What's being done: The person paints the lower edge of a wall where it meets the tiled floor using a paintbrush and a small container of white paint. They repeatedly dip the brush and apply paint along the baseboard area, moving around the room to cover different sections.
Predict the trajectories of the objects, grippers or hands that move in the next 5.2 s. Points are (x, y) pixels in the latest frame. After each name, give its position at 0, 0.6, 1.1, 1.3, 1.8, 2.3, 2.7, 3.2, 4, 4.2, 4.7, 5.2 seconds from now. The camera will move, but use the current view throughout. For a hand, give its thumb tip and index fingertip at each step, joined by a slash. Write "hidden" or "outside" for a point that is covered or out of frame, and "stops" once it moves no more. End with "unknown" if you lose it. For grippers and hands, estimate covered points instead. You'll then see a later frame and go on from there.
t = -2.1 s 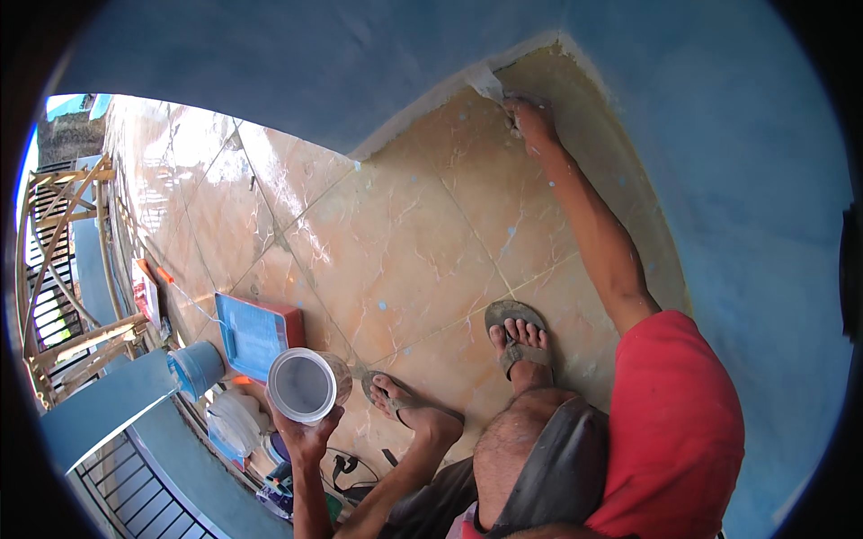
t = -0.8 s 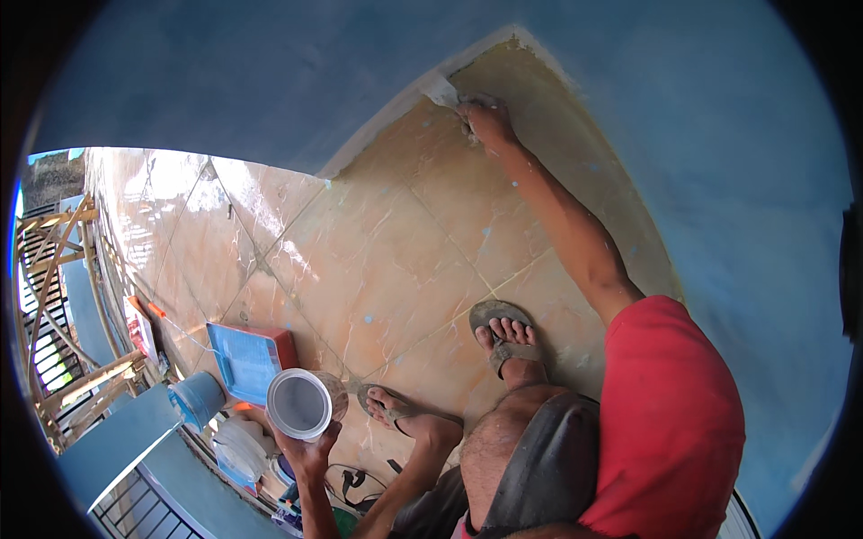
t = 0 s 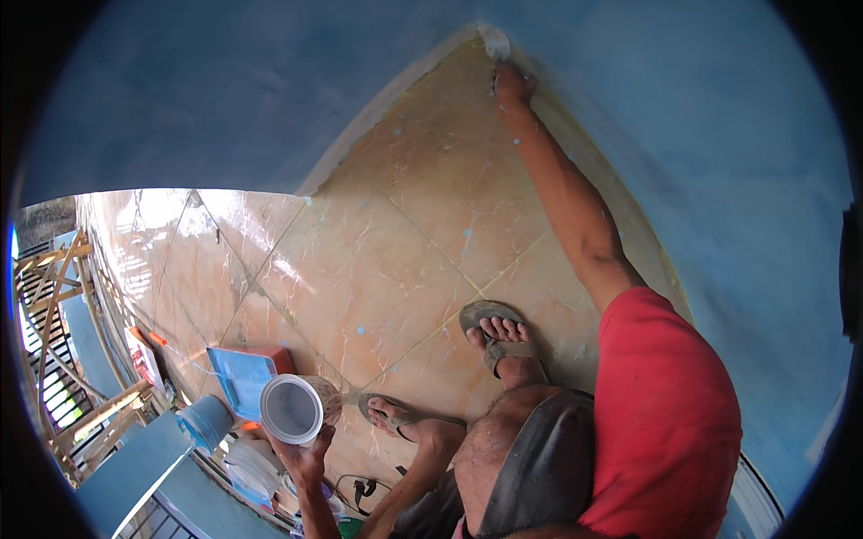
small paint can: (298, 408) (294, 396) (293, 388) (291, 382) (291, 361) (294, 348) (289, 362) (293, 380) (295, 331) (302, 331) (322, 326) (376, 322)
paintbrush: (499, 58) (529, 87) (549, 109) (560, 122) (585, 155) (599, 178) (553, 113) (483, 61) (608, 183) (629, 220) (512, 128) (406, 318)
left hand: (328, 431)/(279, 405) (322, 425)/(274, 391) (322, 416)/(272, 380) (320, 411)/(272, 375) (319, 392)/(271, 349) (316, 379)/(278, 337) (314, 390)/(271, 353) (318, 406)/(275, 375) (322, 363)/(279, 321) (333, 362)/(288, 314) (341, 359)/(274, 301) (377, 346)/(351, 286)
right hand: (498, 61)/(501, 67) (524, 87)/(525, 93) (545, 111)/(543, 116) (555, 123)/(553, 127) (582, 157)/(579, 157) (591, 176)/(585, 178) (543, 111)/(541, 116) (483, 66)/(482, 68) (605, 189)/(602, 189) (627, 219)/(617, 224) (538, 166)/(531, 149) (423, 333)/(416, 318)

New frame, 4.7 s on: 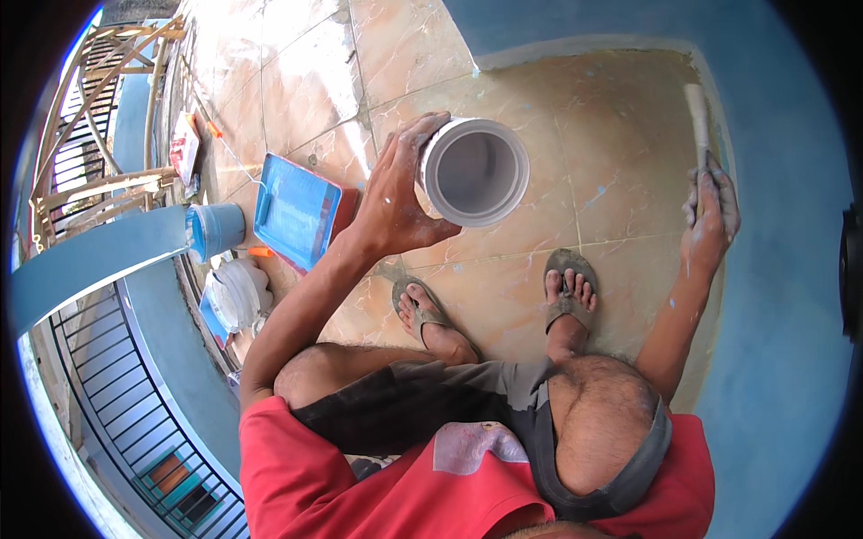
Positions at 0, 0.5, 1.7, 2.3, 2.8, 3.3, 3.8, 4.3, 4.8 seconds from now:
small paint can: (471, 171) (530, 199) (523, 150) (486, 149) (481, 141) (464, 145) (486, 140) (460, 146) (440, 157)
paintbrush: (701, 139) (560, 214) (625, 182) (687, 123) (702, 259) (687, 104) (713, 229) (707, 249) (701, 127)
left hand: (458, 217)/(441, 117) (503, 225)/(541, 151) (512, 192)/(504, 106) (491, 196)/(467, 115) (487, 190)/(462, 111) (472, 192)/(449, 117) (491, 189)/(472, 112) (467, 195)/(444, 120) (455, 200)/(423, 132)
right hand: (704, 179)/(703, 164) (566, 236)/(568, 220) (640, 227)/(636, 199) (681, 123)/(679, 123) (699, 249)/(697, 245) (680, 105)/(682, 111) (703, 228)/(705, 232) (699, 230)/(699, 237) (689, 112)/(705, 131)

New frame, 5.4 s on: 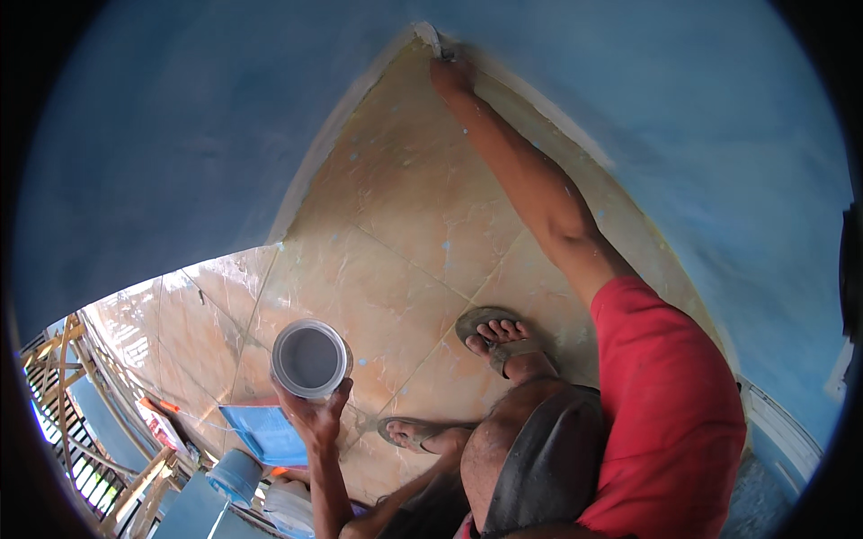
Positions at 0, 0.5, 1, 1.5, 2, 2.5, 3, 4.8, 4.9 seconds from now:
small paint can: (311, 358) (311, 348) (309, 354) (313, 357) (308, 368) (308, 392) (315, 408) (421, 327) (427, 330)
paintbrush: (438, 47) (518, 103) (584, 163) (589, 174) (536, 121) (476, 77) (421, 46) (454, 319) (459, 320)
left hand: (346, 383)/(285, 352) (347, 372)/(283, 337) (345, 381)/(279, 345) (348, 384)/(285, 348) (348, 393)/(284, 361) (349, 413)/(284, 386) (353, 427)/(289, 405) (431, 351)/(392, 306) (433, 352)/(394, 307)
right hand: (430, 59)/(440, 53) (510, 112)/(517, 112) (575, 170)/(578, 168) (585, 174)/(583, 172) (532, 124)/(532, 120) (470, 74)/(467, 74) (420, 45)/(416, 46) (459, 329)/(450, 317) (459, 334)/(448, 321)

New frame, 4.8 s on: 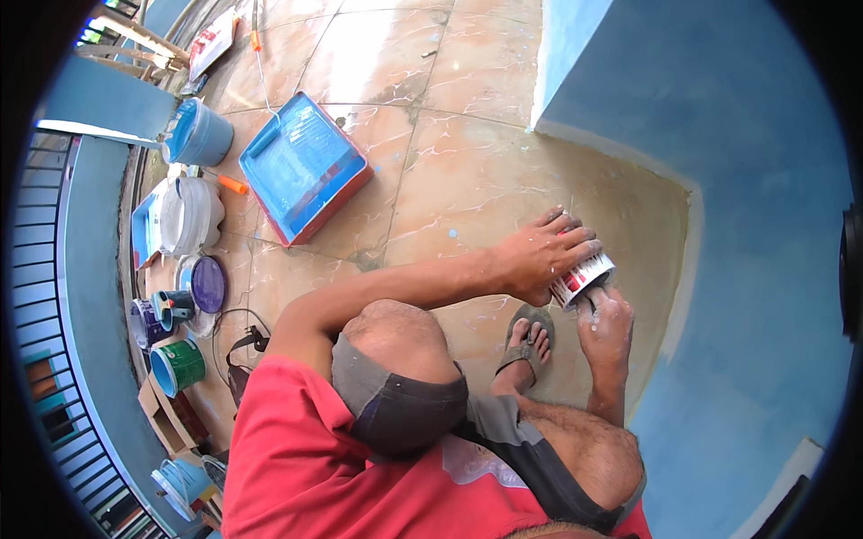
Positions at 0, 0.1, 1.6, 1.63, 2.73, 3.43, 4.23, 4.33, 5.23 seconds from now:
small paint can: (578, 274) (578, 279) (461, 220) (462, 221) (463, 216) (463, 213) (470, 211) (471, 210) (465, 190)
paintbrush: (592, 295) (595, 299) (678, 210) (680, 211) (682, 219) (678, 226) (666, 245) (673, 226) (668, 273)
left hand: (546, 290)/(596, 246) (547, 292)/(595, 247) (461, 255)/(449, 192) (460, 255)/(451, 192) (463, 252)/(450, 189) (461, 249)/(453, 184) (465, 247)/(463, 183) (465, 245)/(466, 181) (458, 227)/(463, 167)
right hand: (586, 302)/(590, 292) (583, 304)/(585, 291) (675, 213)/(676, 219) (676, 213)/(677, 218) (678, 222)/(677, 221) (676, 225)/(674, 224) (665, 245)/(661, 245) (669, 228)/(665, 230) (666, 273)/(664, 272)

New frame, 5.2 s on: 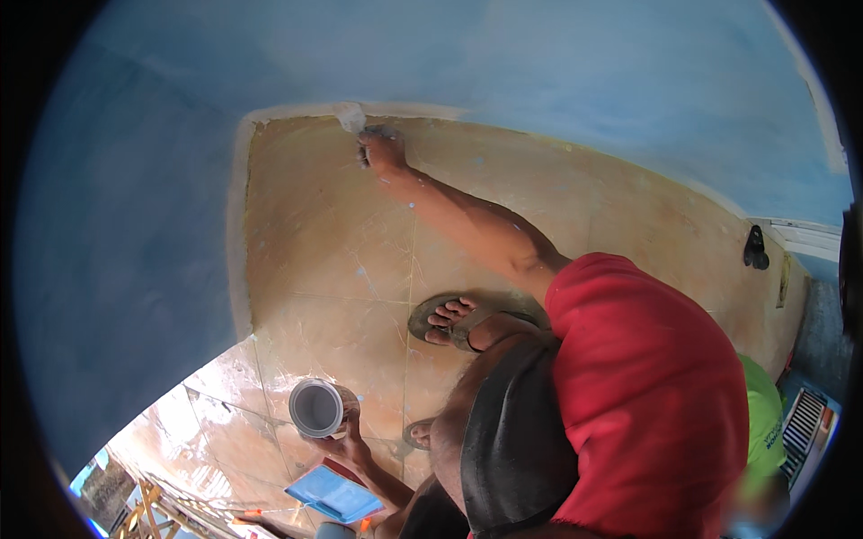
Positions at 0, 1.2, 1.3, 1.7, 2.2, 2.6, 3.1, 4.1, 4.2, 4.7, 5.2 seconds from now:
small paint can: (321, 408) (327, 396) (326, 396) (326, 395) (326, 395) (324, 393) (326, 389) stops
paintbrush: (359, 131) (454, 140) (461, 141) (485, 144) (523, 148) (556, 157) (542, 149) (388, 142) (415, 133) (580, 170) (412, 139)
left hand: (352, 411)/(304, 410) (360, 402)/(303, 399) (360, 401)/(303, 397) (356, 401)/(304, 398) (355, 401)/(304, 397) (355, 400)/(304, 395) (357, 397)/(305, 391) (359, 398)/(309, 393) stops
right hand: (359, 134)/(359, 138) (455, 144)/(453, 141) (462, 145)/(460, 141) (486, 148)/(484, 145) (522, 155)/(521, 151) (558, 165)/(556, 162) (538, 152)/(537, 155) (397, 143)/(399, 146) (419, 136)/(420, 140) (577, 168)/(572, 173) (420, 143)/(423, 146)

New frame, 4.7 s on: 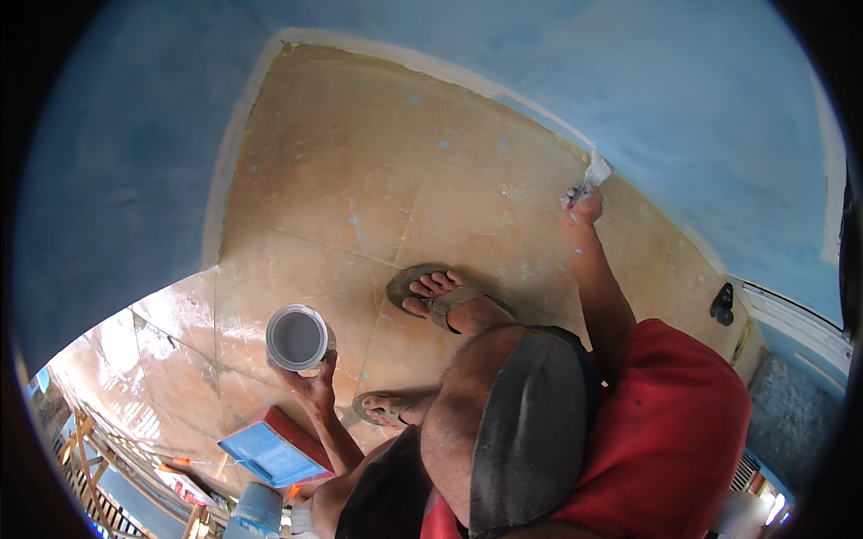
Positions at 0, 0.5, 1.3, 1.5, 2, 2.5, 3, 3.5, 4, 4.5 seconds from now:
small paint can: (299, 340) (296, 342) (305, 336) (302, 334) (303, 334) (309, 328) (308, 341) (308, 323) (320, 308) (308, 345)
paintbrush: (589, 182) (443, 103) (575, 161) (515, 126) (527, 122) (538, 132) (363, 73) (478, 102) (606, 182) (420, 89)
left hand: (329, 353)/(277, 337) (327, 355)/(275, 341) (333, 348)/(281, 334) (333, 347)/(279, 333) (334, 347)/(281, 334) (341, 342)/(288, 326) (340, 353)/(286, 342) (337, 336)/(284, 320) (352, 327)/(299, 303) (340, 351)/(289, 345)
right hand: (587, 180)/(582, 182) (450, 109)/(452, 112) (571, 156)/(569, 164) (509, 121)/(511, 129) (520, 127)/(524, 129) (527, 130)/(531, 138) (347, 74)/(356, 78) (472, 108)/(479, 109) (591, 175)/(595, 180) (403, 82)/(409, 88)

